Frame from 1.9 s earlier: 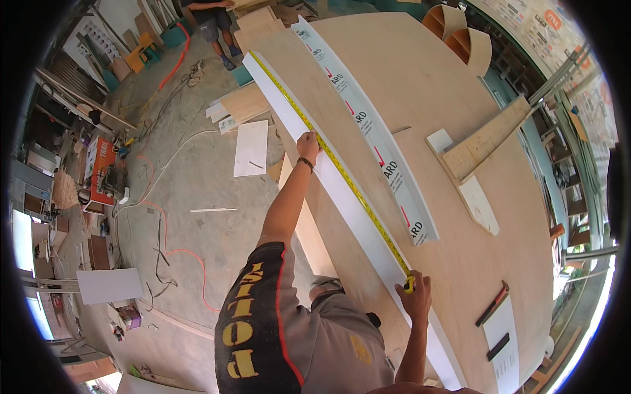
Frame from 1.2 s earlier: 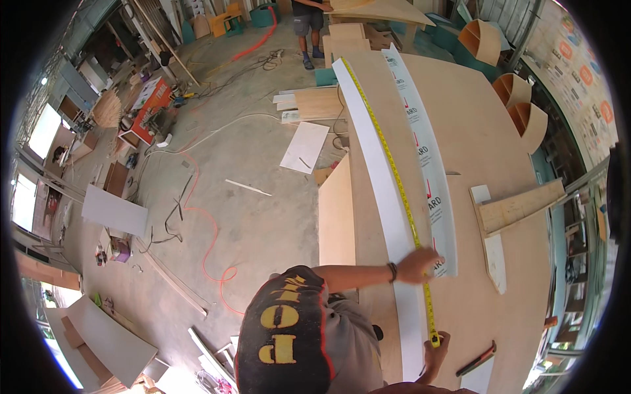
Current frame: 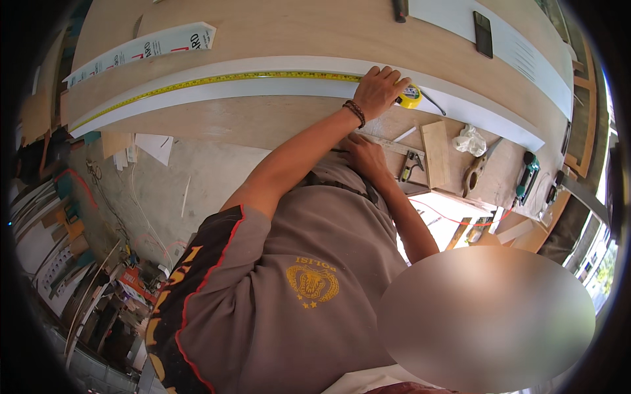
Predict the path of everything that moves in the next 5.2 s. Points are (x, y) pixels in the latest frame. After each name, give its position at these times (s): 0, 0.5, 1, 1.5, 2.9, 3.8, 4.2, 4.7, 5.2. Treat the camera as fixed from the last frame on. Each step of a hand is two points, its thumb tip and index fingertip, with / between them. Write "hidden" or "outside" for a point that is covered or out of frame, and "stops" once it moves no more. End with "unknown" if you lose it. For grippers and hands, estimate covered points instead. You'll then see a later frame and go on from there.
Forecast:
yellow tape measure: (409, 96) (410, 92) (414, 95) (414, 93) (415, 93) (413, 92) (417, 94) (369, 119) (337, 131)
black pen with blue end: (368, 137) (411, 120) (320, 64) (275, 71) (271, 75) (270, 75) (292, 59) (372, 115) (358, 127)
left hand: (395, 96)/(408, 81) (404, 87)/(414, 80) (412, 91)/(415, 85) (413, 87)/(418, 81) (415, 85)/(418, 82) (414, 84)/(416, 81) (414, 85)/(415, 82) (360, 125)/(358, 111) (264, 135)/(252, 135)
right hand: (342, 155)/(344, 146) (403, 126)/(406, 119) (318, 72)/(317, 65) (277, 76)/(277, 70) (272, 78)/(273, 72) (271, 78)/(273, 72) (289, 60)/(290, 58) (364, 128)/(367, 107) (340, 140)/(339, 124)

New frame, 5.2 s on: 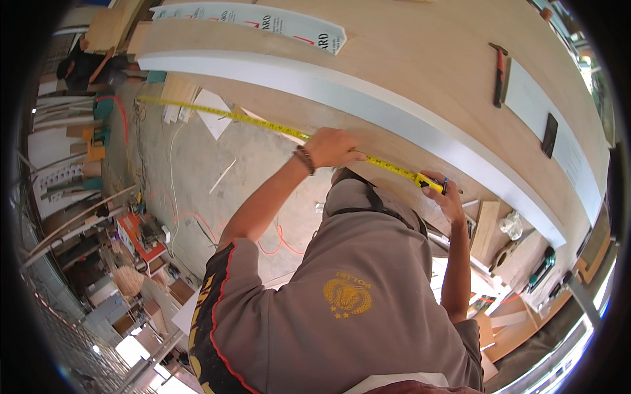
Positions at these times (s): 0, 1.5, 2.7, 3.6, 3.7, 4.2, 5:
yellow tape measure: (430, 183) (450, 214) (491, 249) stops
black pen with blue end: (445, 186) hidden (466, 227) (403, 152) (403, 143) (407, 146) (411, 145)
long white angled trim board: (370, 103) (370, 103) (381, 102) (392, 101) (393, 103) (407, 109) (416, 109)
metal combination square: (463, 227) (463, 227) (453, 221) (396, 127) (395, 119) (401, 119) (405, 119)
left hand: (361, 159)/(348, 152) (435, 200)/(443, 192) (341, 104)/(349, 75) (382, 123)/(398, 87) (377, 131)/(403, 89) (376, 134)/(413, 111) (379, 128)/(410, 111)
right hand: (424, 191)/(424, 176) (431, 218)/(447, 199) (456, 230)/(465, 227) (390, 142)/(391, 138) (388, 132)/(389, 128) (402, 129)/(403, 124) (405, 128)/(404, 124)

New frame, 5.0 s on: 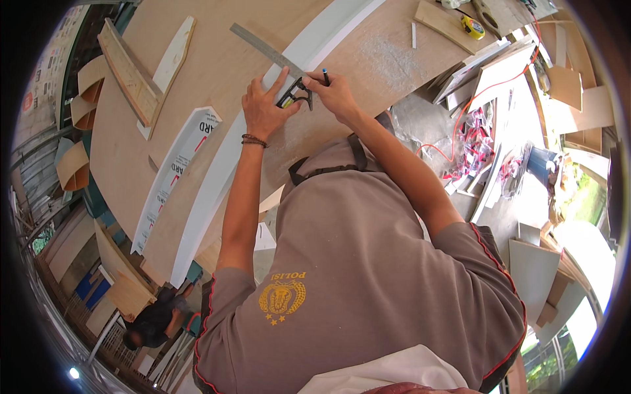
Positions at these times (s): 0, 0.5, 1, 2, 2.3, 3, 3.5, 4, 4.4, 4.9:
black pen with blue end: (325, 78) (327, 77) (327, 76) (298, 58) (297, 58) (333, 54) (324, 86) (332, 76) (340, 68) (299, 58)
long white angled trim board: (291, 62) (291, 62) (292, 62) (282, 69) (280, 70) (285, 69) (290, 65) (292, 64) (288, 67) (282, 68)
right hand: (302, 80)/(303, 78) (302, 80)/(304, 77) (301, 79)/(302, 78) (294, 62)/(289, 54) (293, 62)/(288, 54) (319, 55)/(315, 46) (311, 83)/(308, 87) (312, 83)/(308, 85) (331, 68)/(329, 60) (294, 62)/(288, 54)

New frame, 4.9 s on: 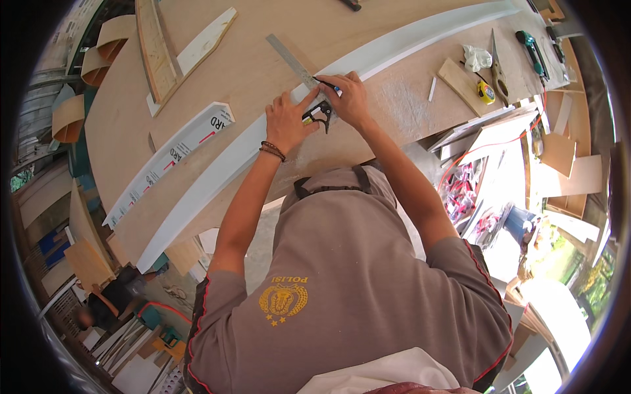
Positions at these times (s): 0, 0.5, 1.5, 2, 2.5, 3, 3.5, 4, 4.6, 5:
black pen with blue end: (328, 85) (354, 108) (382, 125) (365, 119) (343, 104) (336, 102) (338, 107) (335, 103) (317, 72) (324, 78)
metal combination square: (314, 97) (315, 95) (356, 104) (338, 102) (317, 90) (311, 87) (313, 90) (313, 91) (306, 81) (308, 82)
left hand: (315, 125)/(318, 88) (314, 125)/(318, 89) (313, 117)/(299, 85) (312, 110)/(300, 72) (310, 106)/(295, 72) (307, 128)/(307, 76) (304, 129)/(310, 81) (303, 129)/(308, 79) stops
right hand: (322, 86)/(320, 78) (347, 112)/(348, 110) (371, 124)/(368, 131) (354, 119)/(352, 126) (334, 106)/(332, 114) (328, 107)/(325, 114) (330, 118)/(326, 116) (329, 116)/(325, 116) (319, 82)/(316, 71) (329, 86)/(324, 79)

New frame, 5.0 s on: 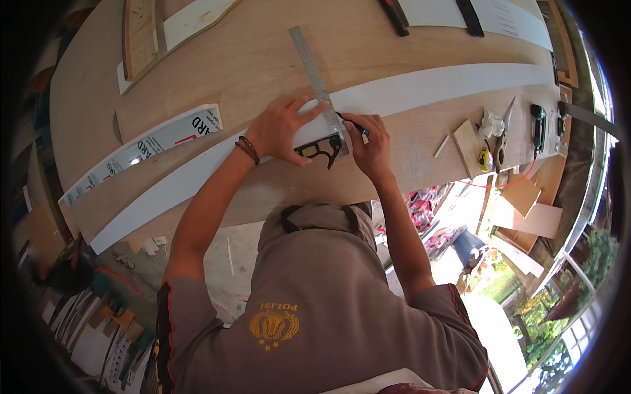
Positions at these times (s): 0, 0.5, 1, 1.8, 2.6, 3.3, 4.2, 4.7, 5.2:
black pen with blue end: (353, 124) (348, 141) (452, 200) hidden hidden (504, 136) stops
long white angled trim board: (327, 110) (327, 113) (339, 111) (337, 107) (309, 118) (291, 124) (300, 117) stops
metal combination square: (330, 119) (328, 122) (453, 177) (515, 136) stops
hand saw with wooden handle: (503, 139) (503, 139) (503, 139) (503, 139) (505, 131) (523, 138) (324, 197) (319, 203) (321, 206)
left hand: (305, 158)/(328, 103) (309, 160)/(324, 99) (322, 136)/(305, 101) (304, 139)/(287, 107) (300, 143)/(286, 109) (281, 114)/(267, 120) (277, 102)/(273, 114) (280, 101)/(274, 111) (280, 100)/(272, 107)
right hand: (348, 124)/(346, 115) (335, 140)/(337, 141) (451, 186)/(443, 186) (515, 141)/(510, 143) (481, 134)/(493, 126) (517, 149)/(522, 146) (327, 210)/(335, 187) (322, 207)/(330, 189) (325, 210)/(330, 195)

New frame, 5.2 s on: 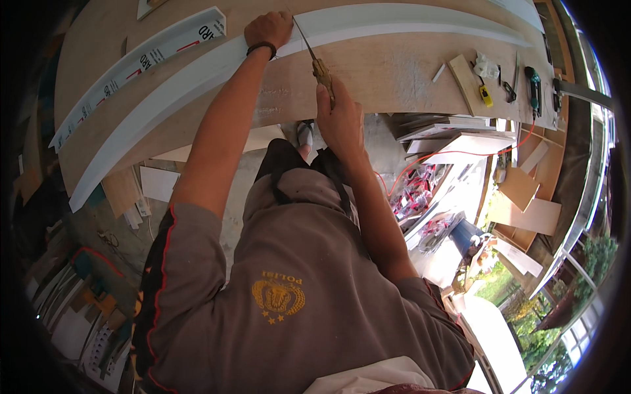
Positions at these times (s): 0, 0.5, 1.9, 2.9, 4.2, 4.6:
hand saw with wooden handle: (317, 62) (317, 62) (313, 48) (322, 82) (324, 78) (324, 85)
right hand: (321, 87)/(327, 77) (320, 81)/(327, 82) (318, 69)/(322, 75) (327, 97)/(329, 99) (328, 96)/(330, 100) (326, 101)/(330, 97)

